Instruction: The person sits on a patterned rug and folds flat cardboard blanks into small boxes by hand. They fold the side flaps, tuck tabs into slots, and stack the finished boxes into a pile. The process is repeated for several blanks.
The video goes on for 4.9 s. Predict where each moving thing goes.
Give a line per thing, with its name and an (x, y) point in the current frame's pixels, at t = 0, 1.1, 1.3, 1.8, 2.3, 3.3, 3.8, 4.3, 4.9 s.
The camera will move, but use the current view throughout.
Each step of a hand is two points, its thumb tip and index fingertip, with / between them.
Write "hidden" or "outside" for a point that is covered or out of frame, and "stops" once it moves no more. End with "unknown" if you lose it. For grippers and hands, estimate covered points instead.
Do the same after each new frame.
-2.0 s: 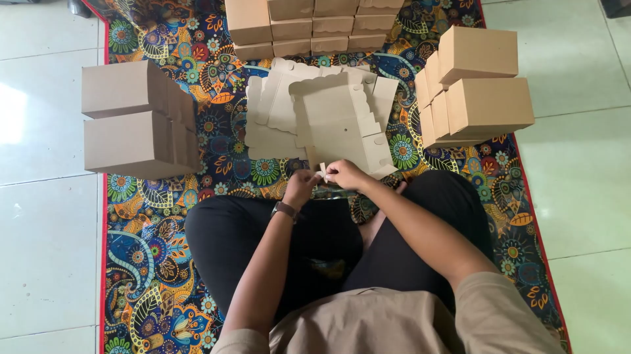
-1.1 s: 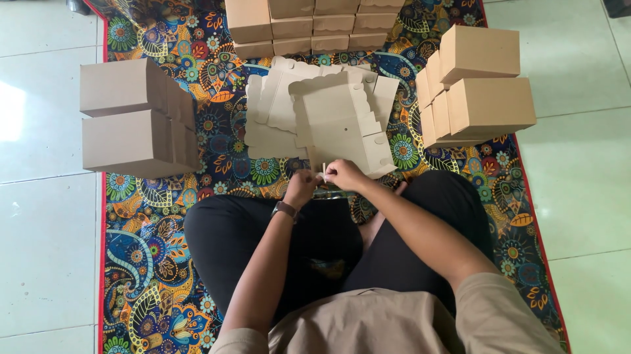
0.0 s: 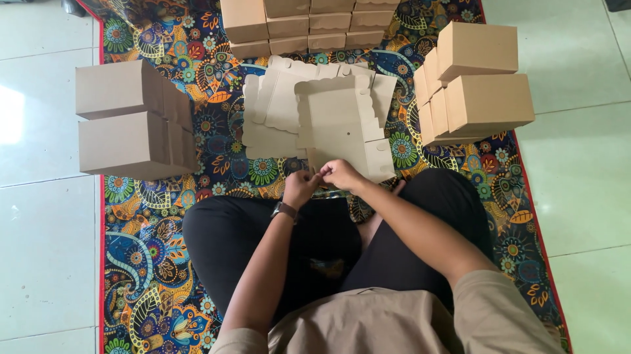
brown cardboard box folded from a blank: (339, 129) (320, 131) (316, 130) (296, 130) (296, 126) (292, 124) (291, 122) (292, 123) (298, 126)
left hand: (320, 176)/(313, 187) (296, 162)/(280, 148) (337, 196)/(336, 178) (312, 174)/(309, 175) (312, 170)/(311, 173) (310, 172)/(313, 168) (312, 171)/(314, 168) (313, 172)/(314, 163) (316, 173)/(320, 162)
right hand: (323, 180)/(317, 175) (353, 151)/(353, 145) (351, 177)/(362, 180) (330, 170)/(334, 168) (320, 169)/(326, 172) (320, 168)/(325, 173) (320, 168)/(325, 172) (322, 168)/(324, 168) (324, 170)/(321, 169)

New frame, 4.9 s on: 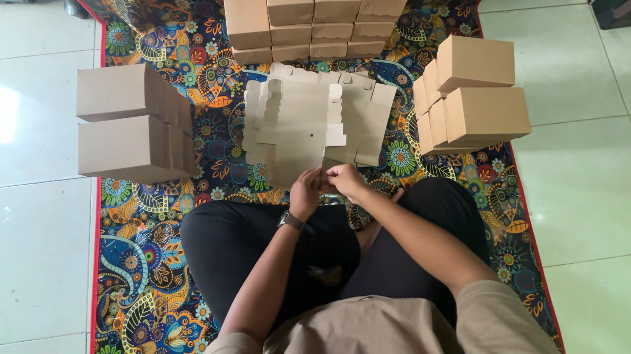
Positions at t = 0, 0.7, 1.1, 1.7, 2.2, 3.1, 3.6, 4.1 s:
brown cardboard box folded from a blank: (301, 134) (304, 137) (302, 139) (305, 131) (304, 131) (346, 153) (333, 159) (333, 162)
left hand: (317, 180)/(321, 169) (318, 184)/(321, 178) (323, 183)/(323, 179) (333, 177)/(329, 173) (291, 159)/(273, 157) (320, 190)/(327, 170) (298, 179)/(297, 184) (306, 166)/(304, 174)
right hand: (325, 177)/(322, 176) (327, 180)/(324, 180) (330, 181)/(332, 180) (329, 165)/(339, 165) (341, 169)/(345, 163) (343, 142)/(343, 133) (321, 164)/(319, 161) (312, 170)/(311, 169)

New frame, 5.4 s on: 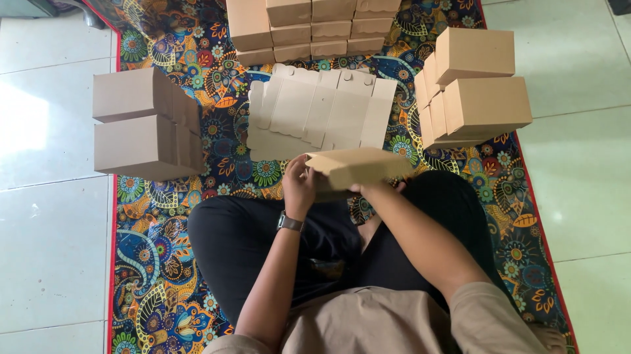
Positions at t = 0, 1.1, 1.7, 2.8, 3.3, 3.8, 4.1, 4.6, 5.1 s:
brown cardboard box folded from a blank: (350, 172) (294, 154) (307, 144) (296, 178) (298, 177) (297, 178) (296, 180) (296, 176) (301, 177)
left hand: (314, 168)/(312, 167) (290, 176)/(290, 188) (320, 161)/(320, 180) (312, 165)/(314, 161) (308, 168)/(308, 160) (307, 170)/(309, 163) (309, 174)/(309, 165) (306, 170)/(309, 164) (315, 168)/(314, 162)
right hand: (320, 166)/(320, 161) (319, 165)/(321, 163) (332, 160)/(337, 129) (328, 160)/(327, 162) (325, 162)/(325, 165) (324, 163)/(325, 166) (321, 166)/(321, 167) (325, 165)/(320, 164) (325, 168)/(324, 155)

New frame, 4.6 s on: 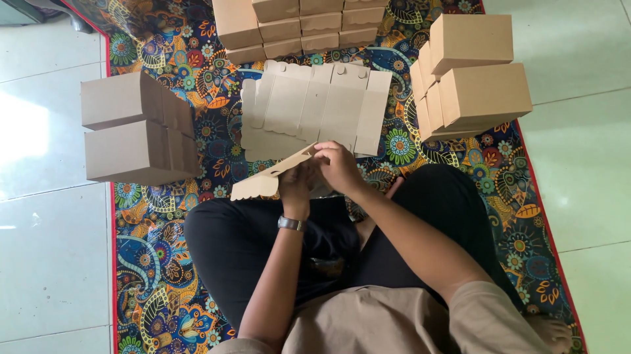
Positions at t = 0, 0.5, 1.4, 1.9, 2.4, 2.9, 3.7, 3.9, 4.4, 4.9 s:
brown cardboard box folded from a blank: (290, 174) (295, 175) (300, 159) (319, 166) stops
left hand: (301, 167)/(303, 161) (309, 165)/(307, 158) (261, 163)/(264, 176) (303, 163)/(301, 152) (299, 158)/(296, 157) (296, 155)/(295, 154) (302, 155)/(301, 156) (299, 154)/(296, 156) (302, 154)/(299, 156) (306, 154)/(305, 156)
right hand: (319, 161)/(314, 160) (319, 164)/(318, 151) (329, 155)/(336, 150) (315, 152)/(318, 158) (328, 140)/(328, 141) (316, 148)/(322, 149) (309, 154)/(313, 159) stops

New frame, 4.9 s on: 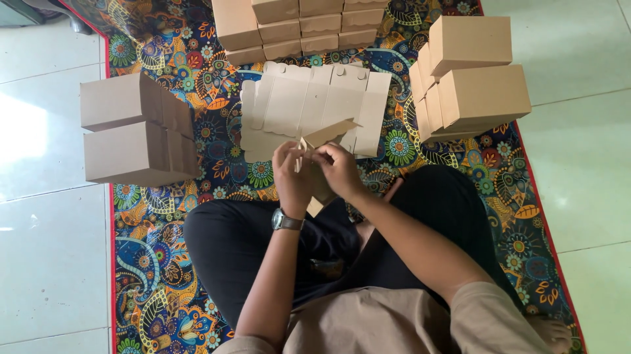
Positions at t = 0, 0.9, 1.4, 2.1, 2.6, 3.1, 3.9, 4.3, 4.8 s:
brown cardboard box folded from a blank: (317, 165) (340, 168) (285, 159) (296, 160) (292, 158) (290, 159) (286, 162) (294, 164) (314, 157)
left hand: (309, 154)/(307, 155) (311, 161)/(303, 146) (236, 144)/(232, 132) (311, 152)/(308, 154) (307, 157)/(307, 153) (307, 161)/(308, 152) (319, 171)/(299, 156) (325, 171)/(318, 165) (286, 160)/(261, 138)
right hand: (309, 155)/(314, 158) (317, 159)/(313, 154) (327, 137)/(346, 114) (325, 145)/(322, 141) (314, 146)/(315, 147) (311, 150)/(312, 151) (307, 157)/(306, 158) (308, 172)/(310, 145) (340, 146)/(336, 118)

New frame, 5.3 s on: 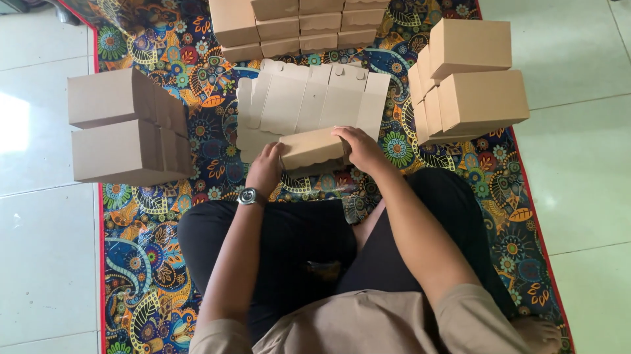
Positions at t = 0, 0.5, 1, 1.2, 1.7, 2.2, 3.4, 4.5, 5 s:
brown cardboard box folded from a blank: (312, 150) (310, 153) (311, 155) (312, 154) (311, 153) (257, 117) outside stops
pile of flat cardboard blanks: (312, 107) (312, 107) (312, 107) (312, 107) (312, 107) (312, 108) (308, 105) (297, 115) (303, 120)
left hand: (279, 158)/(282, 144) (276, 164)/(284, 149) (281, 172)/(286, 153) (288, 171)/(286, 156) (300, 174)/(276, 149) (256, 140)/(223, 134) (213, 27)/(193, 36) (251, 150)/(230, 134) (272, 168)/(270, 150)
right hand: (353, 147)/(332, 133) (354, 157)/(331, 142) (345, 165)/(333, 147) (339, 170)/(334, 149) (329, 171)/(334, 148) (326, 145)/(331, 128) (347, 139)/(352, 130) (365, 135)/(372, 117) (365, 149)/(358, 140)

